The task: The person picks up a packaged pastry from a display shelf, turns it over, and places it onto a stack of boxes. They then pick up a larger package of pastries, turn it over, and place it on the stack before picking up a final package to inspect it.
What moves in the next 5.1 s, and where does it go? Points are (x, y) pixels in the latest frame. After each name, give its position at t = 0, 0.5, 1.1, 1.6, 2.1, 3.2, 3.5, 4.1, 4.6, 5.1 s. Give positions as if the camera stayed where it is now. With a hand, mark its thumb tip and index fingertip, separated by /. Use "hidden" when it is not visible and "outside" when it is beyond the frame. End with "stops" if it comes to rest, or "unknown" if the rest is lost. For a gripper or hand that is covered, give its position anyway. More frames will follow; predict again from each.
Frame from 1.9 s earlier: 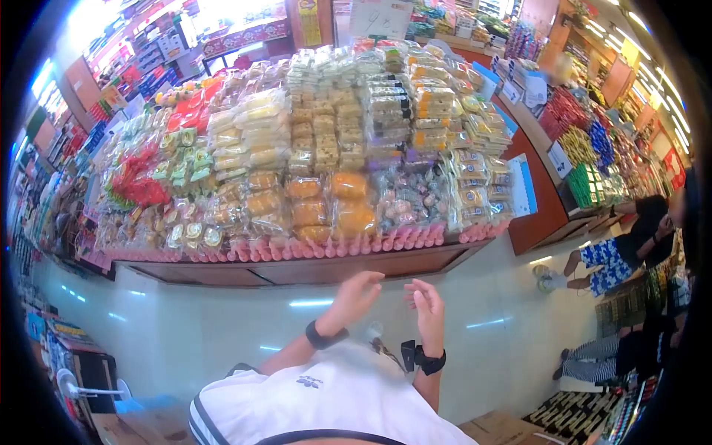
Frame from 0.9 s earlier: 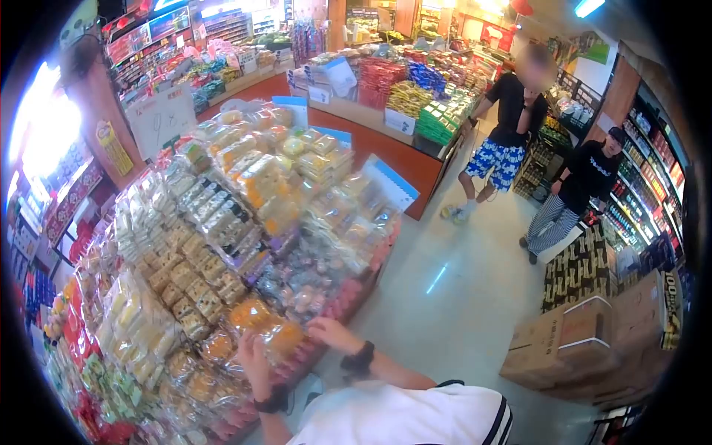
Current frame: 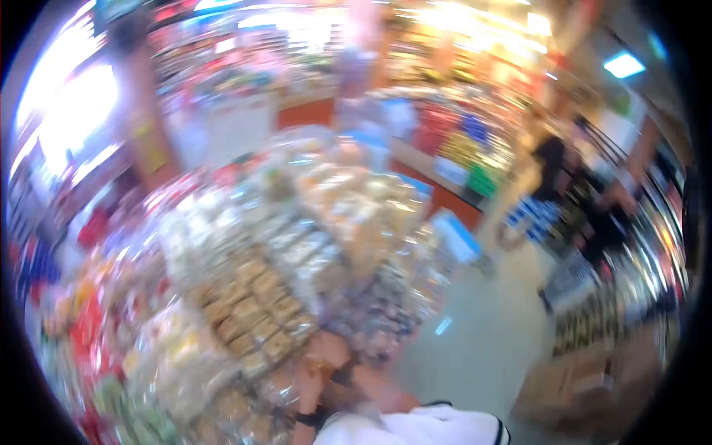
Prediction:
orange pastry in clear wrapper: (319, 365) (301, 377) (312, 390) (325, 421) (411, 438) outside outside hidden hidden hidden
left hand: (319, 367)/(306, 358) (294, 387)/(281, 380) (317, 406)/(285, 403) (335, 441)/(301, 433) outside/(386, 443) outside unknown
right hand: (311, 342)/(316, 339) (299, 363)/(292, 352) (323, 365)/(308, 356) (350, 419)/(335, 398) (436, 441)/(439, 422) unknown

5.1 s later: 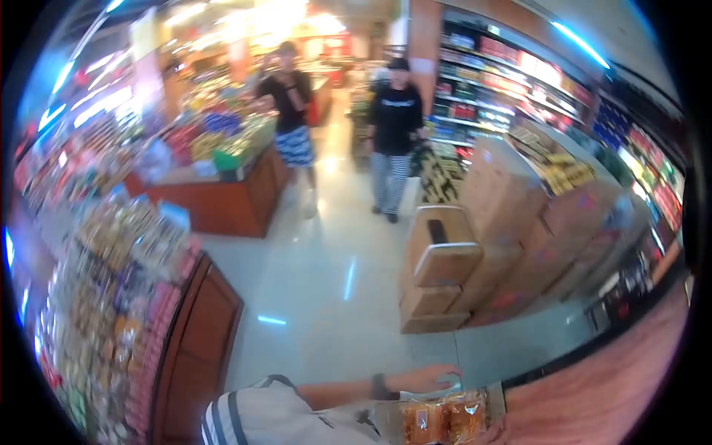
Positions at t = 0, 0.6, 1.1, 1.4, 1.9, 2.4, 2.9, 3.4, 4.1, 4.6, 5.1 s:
orange pastry in clear wrapper: (109, 348) (109, 348) (109, 348) (109, 348) (109, 348) (109, 348) (109, 348) (109, 348) (110, 346) (102, 329) (103, 323)
left hand: (450, 385)/(460, 372) (188, 392)/(192, 386) (128, 416)/(128, 411) (123, 393)/(124, 389) (101, 344)/(103, 339) (99, 340)/(99, 337) (87, 359)/(85, 356) (98, 361)/(97, 357) (104, 342)/(98, 348) (97, 327)/(92, 329) (96, 323)/(95, 321)
right hand: (491, 414)/(495, 408) (246, 397)/(243, 389) (138, 390)/(132, 387) (139, 370)/(135, 366) (121, 308)/(117, 306) (115, 291)/(112, 292) (98, 311)/(101, 310) (107, 351)/(108, 348) (113, 345)/(113, 343) (109, 321)/(111, 324) (109, 312)/(111, 312)

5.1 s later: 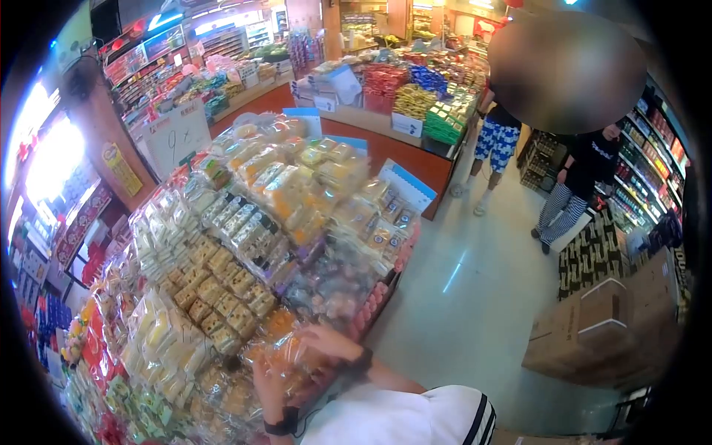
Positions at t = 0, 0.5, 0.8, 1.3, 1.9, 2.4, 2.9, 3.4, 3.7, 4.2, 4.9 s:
orange pastry in clear wrapper: (280, 353) (321, 391) (350, 399) (467, 437) outside outside outside outside hidden hidden hidden
left hand: (276, 365)/(266, 354) (303, 405)/(292, 389) (332, 411)/(325, 395) outside/(463, 435) outside outside outside unknown
right hand: (301, 339)/(298, 333) (344, 391)/(341, 384) (376, 410)/(373, 401) outside/(486, 440) outside outside outside unknown

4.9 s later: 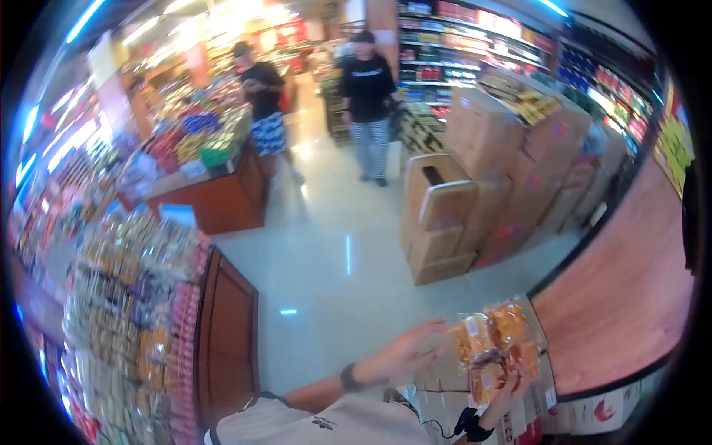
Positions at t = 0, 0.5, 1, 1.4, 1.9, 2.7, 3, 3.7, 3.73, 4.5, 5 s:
orange pastry in clear wrapper: (160, 342) (160, 342) (160, 342) (160, 342) (160, 342) (165, 344) (147, 336) (161, 300) (165, 300) (274, 311) (331, 295)
left hand: (438, 353)/(447, 326) (235, 364)/(233, 345) (181, 345)/(181, 335) (152, 318)/(152, 313) (145, 346)/(142, 345) (166, 354)/(160, 351) (142, 345)/(142, 340) (148, 309)/(147, 298) (152, 309)/(150, 297) (256, 317)/(260, 301) (306, 288)/(319, 274)
right hand: (515, 371)/(513, 365) (323, 350)/(321, 345) (225, 317)/(225, 315) (177, 276)/(177, 276) (155, 298)/(156, 300) (166, 339)/(167, 334) (152, 335)/(151, 326) (174, 308)/(178, 299) (178, 309)/(183, 300) (287, 333)/(293, 326) (337, 324)/(347, 319)

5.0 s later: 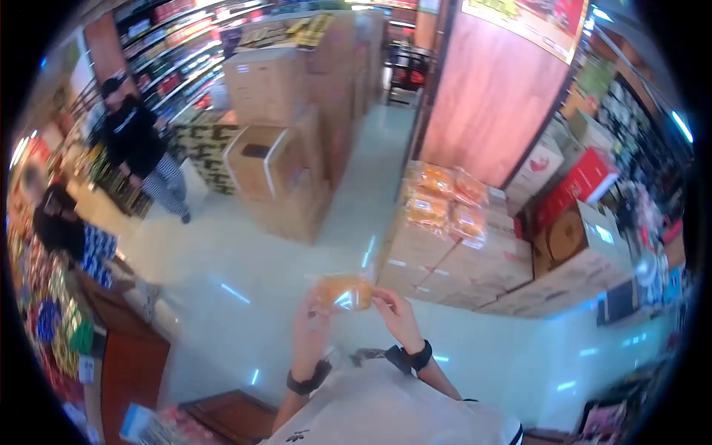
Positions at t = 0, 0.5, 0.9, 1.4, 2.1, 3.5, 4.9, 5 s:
orange pastry in clear wrapper: (344, 294) (360, 269) (418, 226) (478, 196) (468, 182) hidden hidden hidden
left hand: (328, 313)/(317, 293) (339, 276)/(336, 258) (402, 229)/(400, 216) (473, 203)/(469, 191) (429, 200)/(425, 185) outside outside outside
right hand: (379, 300)/(376, 290) (389, 285)/(388, 278) (439, 249)/(438, 243) (495, 218)/(494, 215) (470, 188)/(467, 182) outside outside outside

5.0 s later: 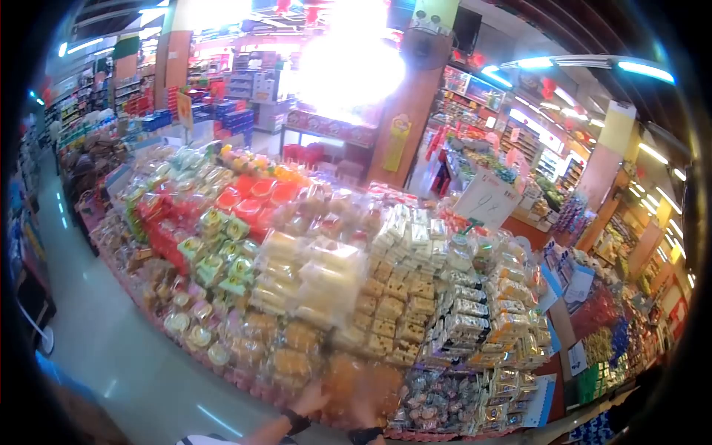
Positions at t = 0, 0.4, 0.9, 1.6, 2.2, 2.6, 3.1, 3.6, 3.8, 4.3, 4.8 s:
golden pastry in clear wrapper: (343, 392) (343, 392) (344, 382) outside outside hidden hidden hidden hidden hidden hidden
left hand: (332, 394)/(328, 382) (335, 394)/(336, 382) (345, 398)/(353, 382) outside outside unknown
right hand: (346, 398)/(351, 387) (343, 401)/(350, 390) (354, 394)/(361, 387) outside unknown

